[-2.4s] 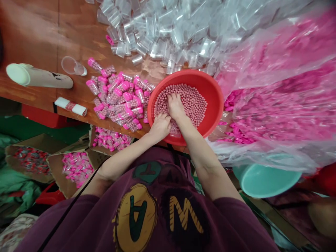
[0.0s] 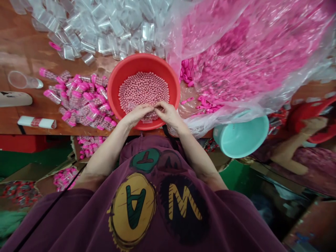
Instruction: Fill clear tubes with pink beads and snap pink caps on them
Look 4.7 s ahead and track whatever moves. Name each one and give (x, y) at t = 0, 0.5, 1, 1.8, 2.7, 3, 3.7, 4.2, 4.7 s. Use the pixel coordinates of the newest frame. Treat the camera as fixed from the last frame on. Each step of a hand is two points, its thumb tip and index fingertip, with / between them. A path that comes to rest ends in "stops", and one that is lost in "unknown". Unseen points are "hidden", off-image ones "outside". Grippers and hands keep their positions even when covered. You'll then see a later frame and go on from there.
clear plastic tube: (152, 110) (152, 106) (151, 103) (143, 106) (147, 108) (144, 109) (148, 110) (149, 111) (146, 112)
pink cap: hidden hidden hidden (160, 104) (151, 106) (155, 110) (152, 110) (157, 109) (150, 111)
left hand: (154, 109)/(152, 111) (150, 104)/(154, 99) (151, 98)/(151, 95) (146, 101)/(146, 98) (148, 109)/(150, 103) (146, 107)/(146, 103) (151, 108)/(151, 104) (149, 108)/(148, 106) (149, 109)/(149, 107)
right hand: (154, 108)/(151, 108) (186, 89)/(184, 94) unknown

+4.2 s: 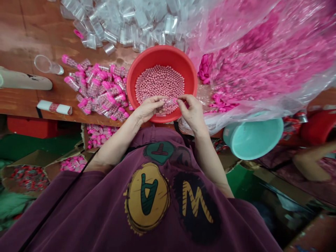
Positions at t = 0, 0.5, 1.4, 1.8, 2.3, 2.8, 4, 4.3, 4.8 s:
clear plastic tube: (167, 104) (164, 105) (170, 103) (175, 104) (173, 105) (172, 106) (110, 85) hidden hidden
pink cap: (176, 102) (169, 104) (174, 97) (178, 99) (176, 100) (178, 104) hidden hidden hidden
clear plastic tube: hidden hidden hidden hidden hidden hidden (153, 99) (158, 90) (151, 95)
left hand: (167, 101)/(167, 99) (167, 102)/(167, 100) (176, 97)/(175, 95) (177, 101)/(177, 96) (179, 101)/(177, 98) (180, 104)/(177, 103) (118, 87)/(112, 80) (136, 98)/(138, 96) (140, 98)/(140, 94)
right hand: (175, 99)/(175, 100) (169, 103)/(168, 103) (178, 97)/(173, 97) (183, 98)/(177, 98) (179, 106)/(174, 100) (178, 108)/(178, 98) (152, 100)/(151, 96) (159, 91)/(156, 89) (147, 99)/(146, 91)

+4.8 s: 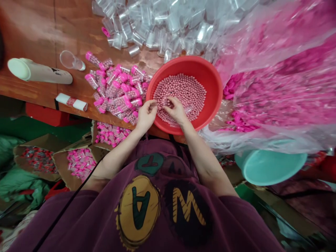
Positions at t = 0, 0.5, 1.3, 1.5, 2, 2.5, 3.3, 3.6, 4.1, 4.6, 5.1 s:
clear plastic tube: (167, 104) (186, 106) (186, 113) (184, 111) (183, 112) (193, 115) (207, 104) (212, 104) (204, 114) (201, 125) (192, 124)
pink cap: hidden hidden hidden hidden hidden hidden (232, 100) (223, 98) (213, 109) (211, 125) (197, 119)
left hand: (158, 107)/(158, 102) (185, 105)/(189, 103) (187, 111)/(189, 113) (184, 107)/(187, 108) (184, 105)/(187, 108) (190, 112)/(187, 113) (215, 104)/(213, 99) (219, 108)/(217, 99) (213, 111)/(210, 105) (214, 130)/(208, 120) (205, 125)/(198, 120)
right hand: (162, 106)/(163, 98) (186, 112)/(187, 97) (184, 120)/(189, 113) (183, 117)/(189, 112) (186, 114)/(190, 113) (232, 95)/(227, 97) (229, 104)/(231, 95) (230, 105)/(222, 94) (218, 117)/(210, 109) (219, 128)/(222, 111) (183, 126)/(195, 112)

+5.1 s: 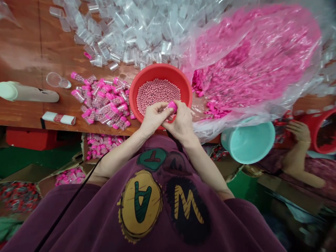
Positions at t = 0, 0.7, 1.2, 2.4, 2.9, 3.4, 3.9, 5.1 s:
clear plastic tube: hidden (159, 113) (156, 115) (153, 100) (174, 106) (174, 97) (176, 98) (173, 107)
pink cap: hidden hidden hidden hidden hidden (194, 97) (185, 91) (177, 101)
left hand: (177, 107)/(173, 107) (134, 100)/(134, 97) (152, 114)/(155, 110) (152, 100)/(154, 102) (171, 110)/(175, 108) (178, 102)/(179, 97) (180, 95)/(180, 99) (179, 105)/(177, 106)
right hand: (164, 116)/(170, 102) (161, 115)/(160, 111) (160, 115)/(158, 113) (165, 113)/(166, 110) (200, 105)/(197, 103) (194, 95)/(192, 98) (188, 93)/(184, 90) (180, 103)/(175, 102)

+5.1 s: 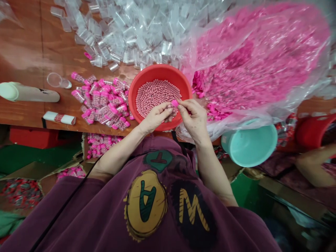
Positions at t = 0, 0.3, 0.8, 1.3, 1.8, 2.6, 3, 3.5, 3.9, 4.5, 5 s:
clear plastic tube: (171, 109) (173, 109) (170, 110) (168, 115) hidden hidden hidden hidden hidden hidden hidden
pink cap: (175, 104) (176, 104) (175, 107) (170, 110) hidden hidden hidden hidden hidden hidden hidden
clear plastic tube: hidden hidden hidden hidden (158, 116) (155, 96) (175, 105) (179, 100) (176, 103) (164, 109) (164, 111)
pink cap: hidden hidden hidden hidden hidden hidden hidden (192, 103) (198, 98) (172, 105) (168, 107)
left hand: (177, 107)/(176, 108) (181, 105)/(179, 107) (178, 108)/(176, 111) (174, 108)/(171, 115) unknown
right hand: (177, 105)/(173, 104) (180, 108)/(173, 102) (173, 113)/(173, 104) (161, 118)/(166, 111) (162, 114)/(159, 107) (189, 108)/(188, 104) (196, 95)/(193, 90) (192, 104)/(191, 104) (198, 101)/(194, 95) (173, 106)/(171, 103) (171, 107)/(165, 104)

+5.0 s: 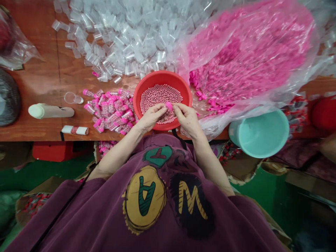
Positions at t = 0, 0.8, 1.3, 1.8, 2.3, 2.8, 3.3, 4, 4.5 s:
clear plastic tube: (166, 111) (169, 117) (169, 127) (172, 121) (110, 107) hidden hidden hidden hidden
pink cap: (169, 106) (174, 116) (174, 127) (177, 119) (111, 101) hidden hidden hidden hidden
clear plastic tube: hidden hidden hidden hidden (159, 116) (159, 116) (166, 104) (170, 119) (166, 105)
left hand: (170, 106)/(169, 109) (179, 116)/(174, 120) (178, 125)/(173, 129) (177, 118)/(174, 123) (116, 107)/(114, 100) (153, 113)/(157, 111) (165, 107)/(168, 109) (170, 123)/(170, 123) (164, 110)/(168, 111)
right hand: (172, 105)/(166, 104) (189, 96)/(171, 95) unknown

